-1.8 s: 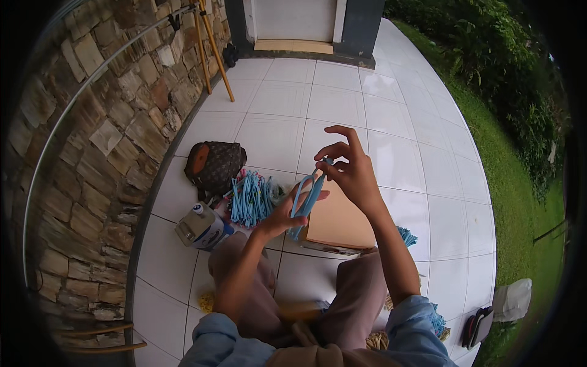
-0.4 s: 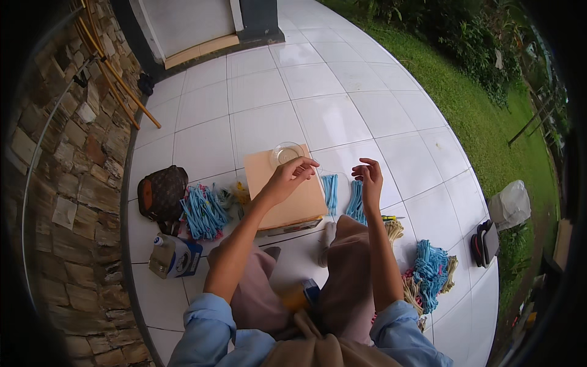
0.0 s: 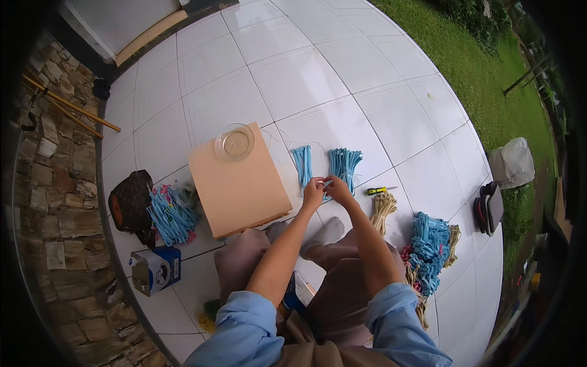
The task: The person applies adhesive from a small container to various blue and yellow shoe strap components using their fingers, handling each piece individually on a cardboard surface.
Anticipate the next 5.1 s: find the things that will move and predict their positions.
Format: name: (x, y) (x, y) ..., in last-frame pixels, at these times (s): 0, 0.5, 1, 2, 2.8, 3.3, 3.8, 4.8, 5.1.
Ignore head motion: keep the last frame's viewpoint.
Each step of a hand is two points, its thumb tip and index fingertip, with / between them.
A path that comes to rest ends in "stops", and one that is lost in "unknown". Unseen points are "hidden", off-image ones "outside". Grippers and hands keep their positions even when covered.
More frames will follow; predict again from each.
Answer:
blue sandal straps: (305, 169) (310, 170) (311, 172) (379, 143) (456, 171) (352, 145) (353, 134) (269, 119) (246, 136)
left hand: (320, 183)/(322, 178) (310, 191)/(308, 184) (314, 195)/(313, 189) (357, 162)/(324, 115) (361, 176)/(359, 148) (333, 157)/(321, 145) (345, 130)/(350, 129) (234, 125)/(247, 135) (225, 152)/(233, 167)
right hand: (326, 187)/(323, 181) (316, 190)/(325, 178) (314, 193)/(324, 178) (396, 148)/(411, 117) (463, 157)/(456, 150) (351, 154)/(359, 146) (352, 149)/(356, 134) (298, 116)/(290, 106) (262, 140)/(255, 131)

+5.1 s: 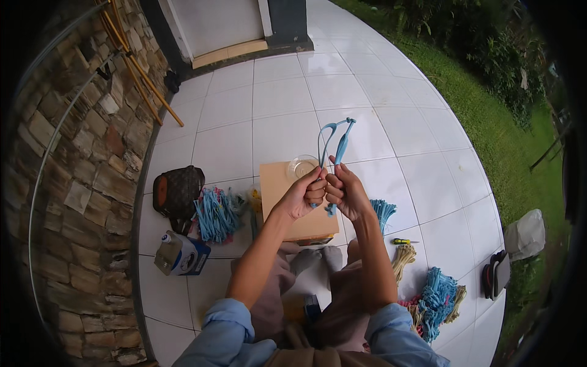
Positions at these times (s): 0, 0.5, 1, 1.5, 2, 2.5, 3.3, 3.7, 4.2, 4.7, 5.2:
blue sandal straps: (333, 161) (316, 179) (295, 173) (308, 184) (301, 190) (323, 187) (333, 194) stops
left hand: (314, 167)/(317, 179) (289, 196)/(260, 159) (293, 182)/(293, 189) (307, 194)/(301, 187) (294, 183)/(304, 195) (281, 157)/(287, 155) (304, 200)/(306, 196) (301, 205)/(313, 198) (302, 207)/(314, 199) stops
right hand: (341, 167)/(335, 161) (346, 211)/(346, 169) (372, 174)/(405, 107) (325, 155)/(355, 116) (317, 170)/(314, 155) (337, 172)/(336, 158) (340, 197)/(351, 165) (338, 199)/(346, 167) stops

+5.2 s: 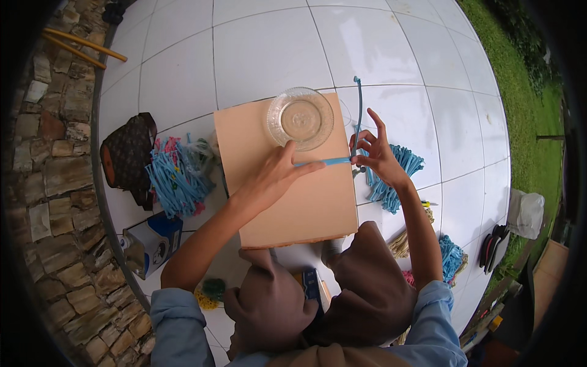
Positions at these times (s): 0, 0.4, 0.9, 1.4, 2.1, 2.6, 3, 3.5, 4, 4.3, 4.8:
blue sandal straps: (344, 159) (342, 159) (341, 159) (317, 155) (317, 155) (330, 157) (331, 157) (351, 200) outside hidden (444, 353)
left hand: (298, 177)/(322, 168) (298, 179)/(322, 170) (294, 177)/(324, 167) (300, 177)/(326, 165) (301, 176)/(323, 163) (294, 175)/(324, 164) (297, 174)/(322, 164) (290, 212)/(302, 204) unknown
right hand: (352, 160)/(367, 111) (351, 160)/(366, 108) (354, 158)/(350, 119) (329, 157)/(322, 116) (323, 161)/(327, 119) (339, 187)/(338, 163) (355, 171)/(354, 153) (410, 198)/(434, 168) unknown

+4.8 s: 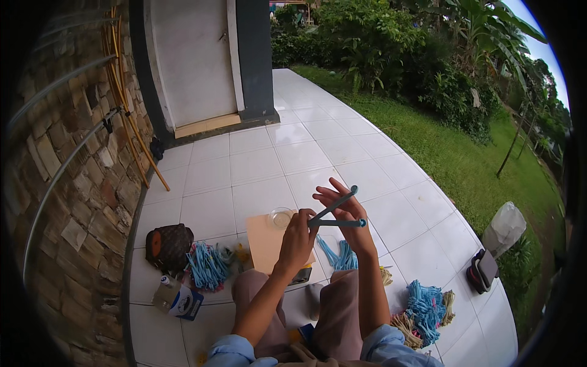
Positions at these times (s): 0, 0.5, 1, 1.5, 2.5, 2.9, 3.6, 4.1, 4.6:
blue sandal straps: (323, 218) (318, 205) (311, 225) (291, 210) (313, 222) (307, 234) (303, 234) stops
left hand: (317, 223)/(310, 215) (315, 212)/(309, 209) (303, 214)/(309, 221) (295, 210)/(293, 212) (297, 226)/(301, 218) (285, 243)/(289, 238) (282, 247)/(287, 238) stops
right hand: (336, 209)/(330, 179) (316, 200)/(311, 192) (333, 207)/(328, 202) (315, 207)/(316, 199) (314, 227)/(310, 204) (309, 238)/(308, 224) (305, 238)/(305, 228) (309, 240)/(296, 235) (311, 240)/(308, 231)

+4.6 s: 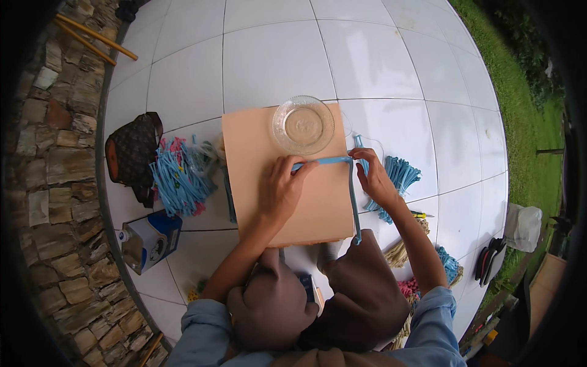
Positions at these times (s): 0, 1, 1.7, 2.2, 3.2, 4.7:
blue sandal straps: (341, 161) hidden (239, 194) (232, 191) hidden hidden
blue sandal straps: (360, 147) (360, 147) (360, 147) (360, 147) (360, 147) (352, 162)
tan cardboard sheet: (290, 178) (290, 178) (290, 178) (290, 178) (296, 159) (277, 179)
left hand: (302, 175)/(312, 165) outside/(89, 294) (243, 209)/(238, 198) (208, 186)/(213, 178) (277, 187)/(251, 154) (358, 174)/(348, 162)

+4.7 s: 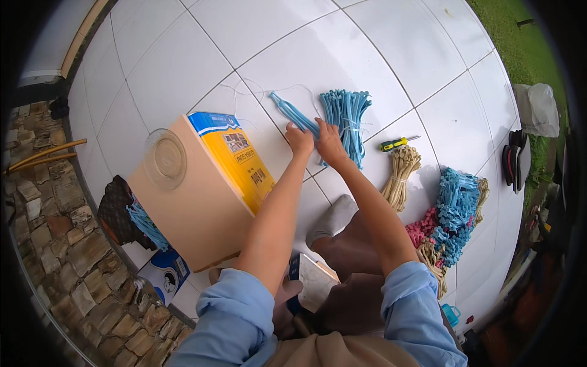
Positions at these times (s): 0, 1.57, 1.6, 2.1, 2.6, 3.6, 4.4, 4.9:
blue sandal straps: (298, 117) (337, 77) (352, 78) (311, 100) (348, 165) (282, 82) (369, 159) (314, 148)
left hand: (305, 129)/(289, 122) (353, 172)/(309, 100) (348, 175)/(302, 98) (221, 173)/(288, 212) (285, 249)/(301, 289) (240, 144)/(288, 166) (322, 171)/(317, 151) (297, 186)/(283, 167)
right hand: (317, 139)/(313, 118) (372, 173)/(464, 106) (372, 174)/(466, 106) (431, 208)/(448, 105) (394, 274)/(383, 115) (369, 150)/(411, 107) (386, 176)/(497, 108) (428, 179)/(452, 48)

